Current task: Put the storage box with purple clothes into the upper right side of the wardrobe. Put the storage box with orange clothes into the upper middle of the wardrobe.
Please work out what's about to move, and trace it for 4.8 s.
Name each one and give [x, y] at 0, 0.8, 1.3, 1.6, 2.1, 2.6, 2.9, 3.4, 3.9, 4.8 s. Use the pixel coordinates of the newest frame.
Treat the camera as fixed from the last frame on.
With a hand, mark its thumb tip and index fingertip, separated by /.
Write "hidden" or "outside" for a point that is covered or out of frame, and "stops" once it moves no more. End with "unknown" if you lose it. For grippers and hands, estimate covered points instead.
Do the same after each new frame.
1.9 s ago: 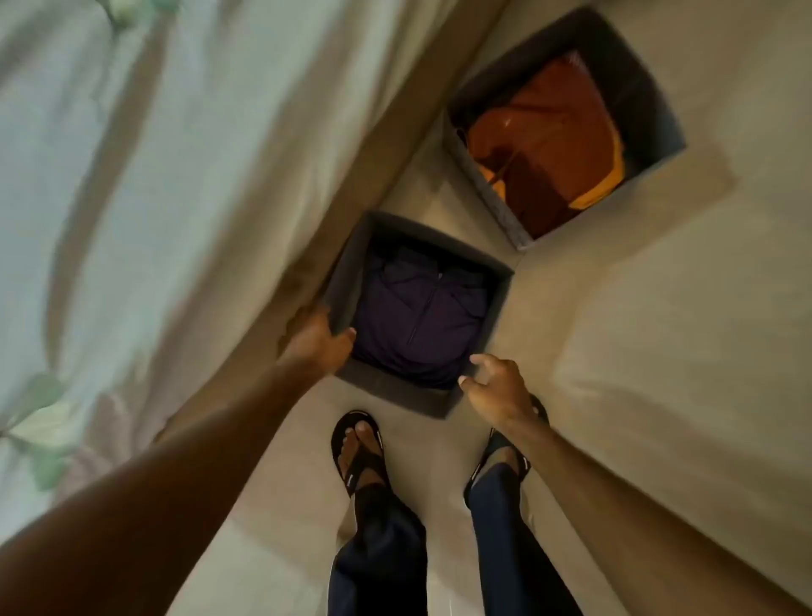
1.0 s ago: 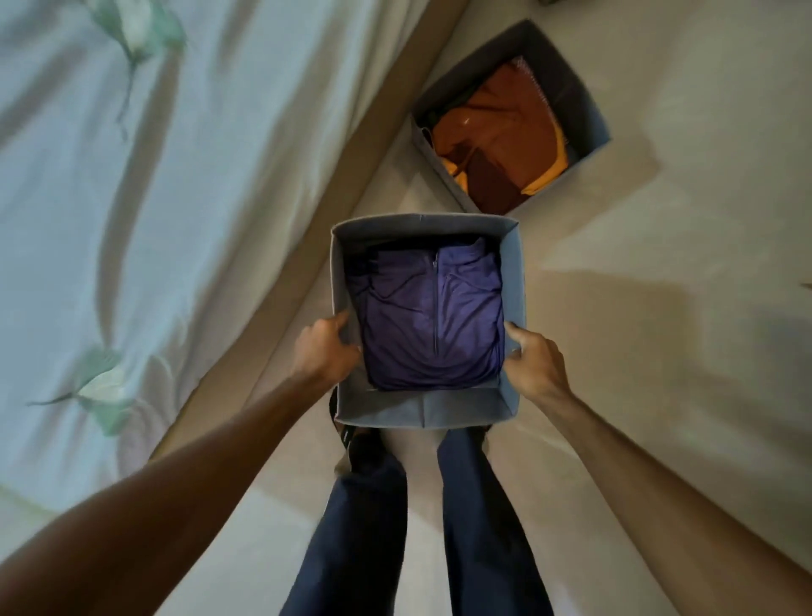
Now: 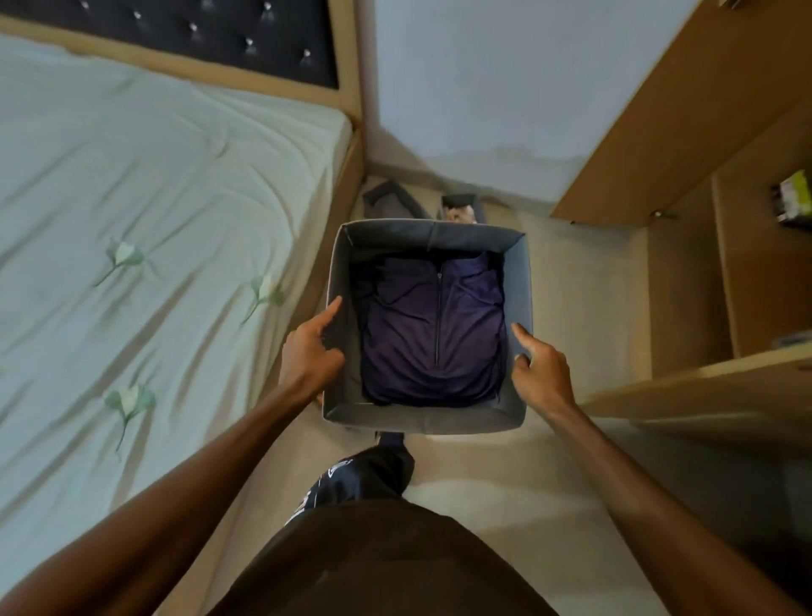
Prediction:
storage box with purple clothes: [429, 326] [641, 106] outside outside outside outside outside outside outside hidden
left hand: [332, 357]/[339, 295] [566, 79]/[591, 53] [781, 17]/outside outside outside outside outside outside outside [788, 74]/[792, 67]
right hand: [524, 356]/[519, 320] [700, 159]/[702, 142] outside outside outside outside outside outside outside outside

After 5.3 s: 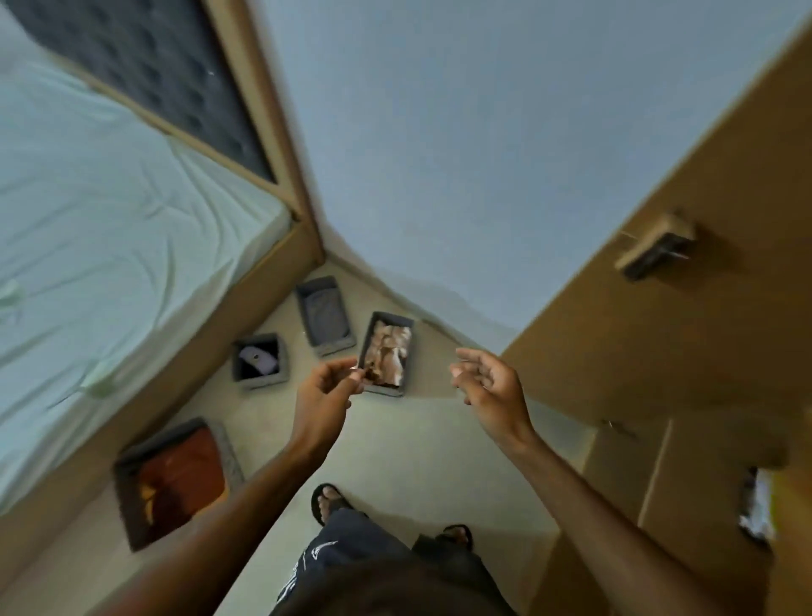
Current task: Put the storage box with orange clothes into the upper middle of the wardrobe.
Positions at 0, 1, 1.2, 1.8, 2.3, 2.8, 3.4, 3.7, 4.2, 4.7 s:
storage box with orange clothes: [176, 481] [176, 481] [176, 481] [174, 480] [180, 488] [175, 466] [135, 381] [186, 331] [388, 338] [605, 401]
left hand: [357, 379]/[359, 364] outside [52, 524]/[52, 520] [175, 515]/[178, 519] [160, 527]/[157, 524] [139, 513]/[123, 506] [44, 428]/[37, 393] [73, 341]/[100, 302] [301, 296]/[329, 262] [564, 289]/[604, 275]
right hand: [454, 370]/[453, 356] [58, 432]/[54, 428] [84, 452]/[85, 449] [171, 460]/[168, 448] [204, 454]/[207, 453] [213, 424]/[212, 427] [197, 359]/[197, 340] [252, 356]/[262, 326] [447, 404]/[463, 378] [671, 568]/[717, 546]

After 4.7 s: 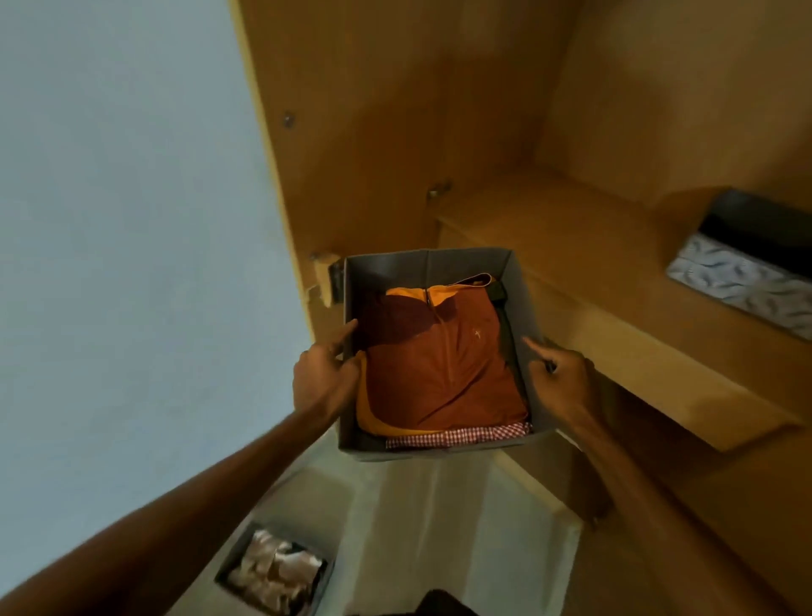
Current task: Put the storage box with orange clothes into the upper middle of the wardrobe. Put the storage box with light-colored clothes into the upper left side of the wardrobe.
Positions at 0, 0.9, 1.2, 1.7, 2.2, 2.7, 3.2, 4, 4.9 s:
storage box with orange clothes: [439, 354] [595, 235] [616, 198] [620, 183] [622, 177] [624, 171] [627, 164] [625, 190] [625, 190]
left hand: [357, 345]/[356, 315] [537, 213]/[545, 208] [571, 223]/[577, 197] [557, 220]/[571, 181] [567, 219]/[582, 175] [571, 216]/[586, 172] [577, 201]/[581, 166] [481, 307]/[480, 304] outside
right hand: [537, 360]/[527, 334] [668, 263]/[658, 252] [650, 236]/[681, 216] [644, 252]/[655, 230] [652, 262]/[668, 223] [658, 232]/[677, 196] [644, 237]/[662, 197] [528, 299]/[524, 293] [267, 533]/[256, 537]

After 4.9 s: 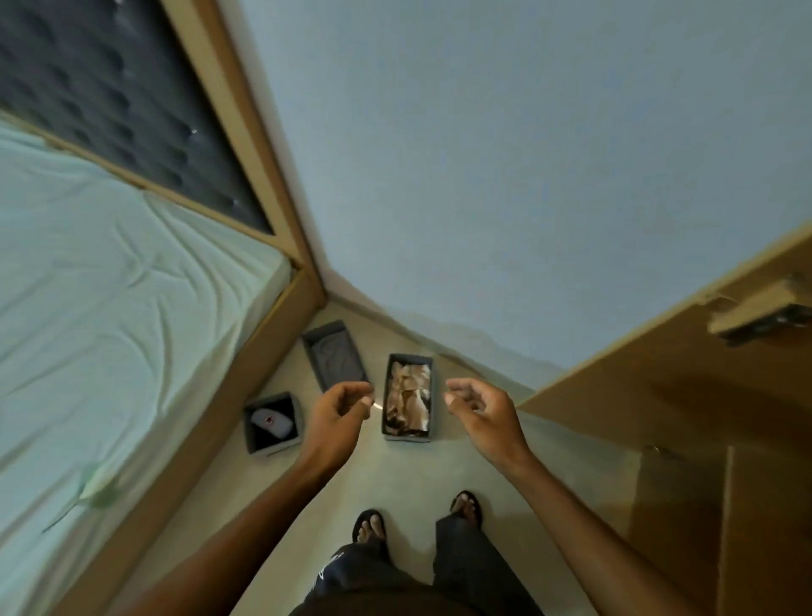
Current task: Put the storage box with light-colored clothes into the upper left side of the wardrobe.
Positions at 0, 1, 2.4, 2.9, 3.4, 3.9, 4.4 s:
storage box with light-colored clothes: [407, 398] [405, 388] [407, 427] [435, 431] [721, 500] outside outside
left hand: [368, 401]/[372, 388] [407, 426]/[401, 427] [373, 438]/[373, 434] [377, 402]/[381, 406] [590, 457]/[613, 453] outside outside
right hand: [449, 397]/[443, 388] [423, 404]/[426, 394] [448, 447]/[449, 452] [493, 492]/[494, 485] outside outside outside

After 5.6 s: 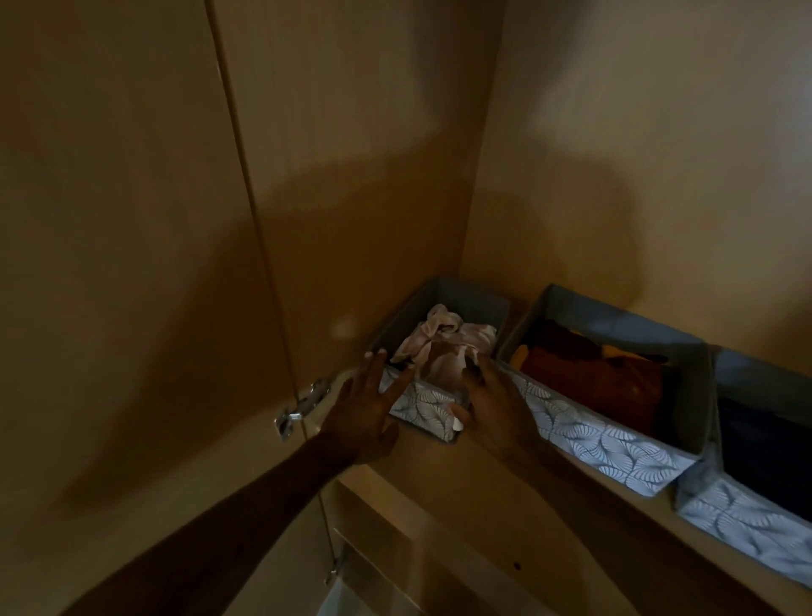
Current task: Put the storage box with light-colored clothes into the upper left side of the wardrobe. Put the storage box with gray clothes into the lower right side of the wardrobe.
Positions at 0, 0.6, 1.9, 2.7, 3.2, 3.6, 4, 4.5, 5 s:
storage box with light-colored clothes: [439, 357] [459, 321] stops
left hand: [397, 423]/[410, 362] [419, 374]/[429, 319] [323, 544]/[324, 525] unknown
right hand: [447, 404]/[465, 360] [460, 358]/[473, 338] [403, 505]/[398, 484] unknown

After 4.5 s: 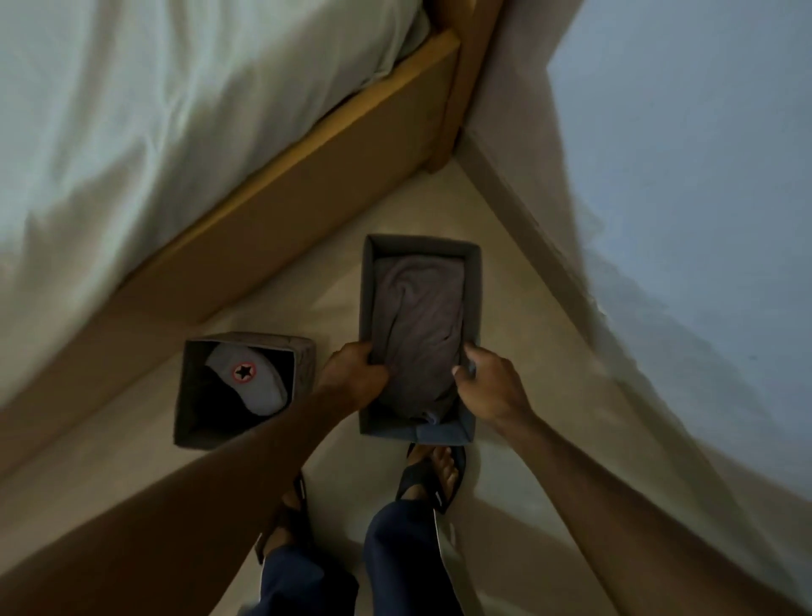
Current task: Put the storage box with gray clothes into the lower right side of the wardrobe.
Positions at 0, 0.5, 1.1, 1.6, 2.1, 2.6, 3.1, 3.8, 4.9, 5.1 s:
storage box with gray clothes: [419, 338] [404, 606] hidden hidden hidden hidden hidden hidden hidden hidden
left hand: [393, 367]/[383, 347] outside unknown
right hand: [456, 366]/[461, 344] outside unknown

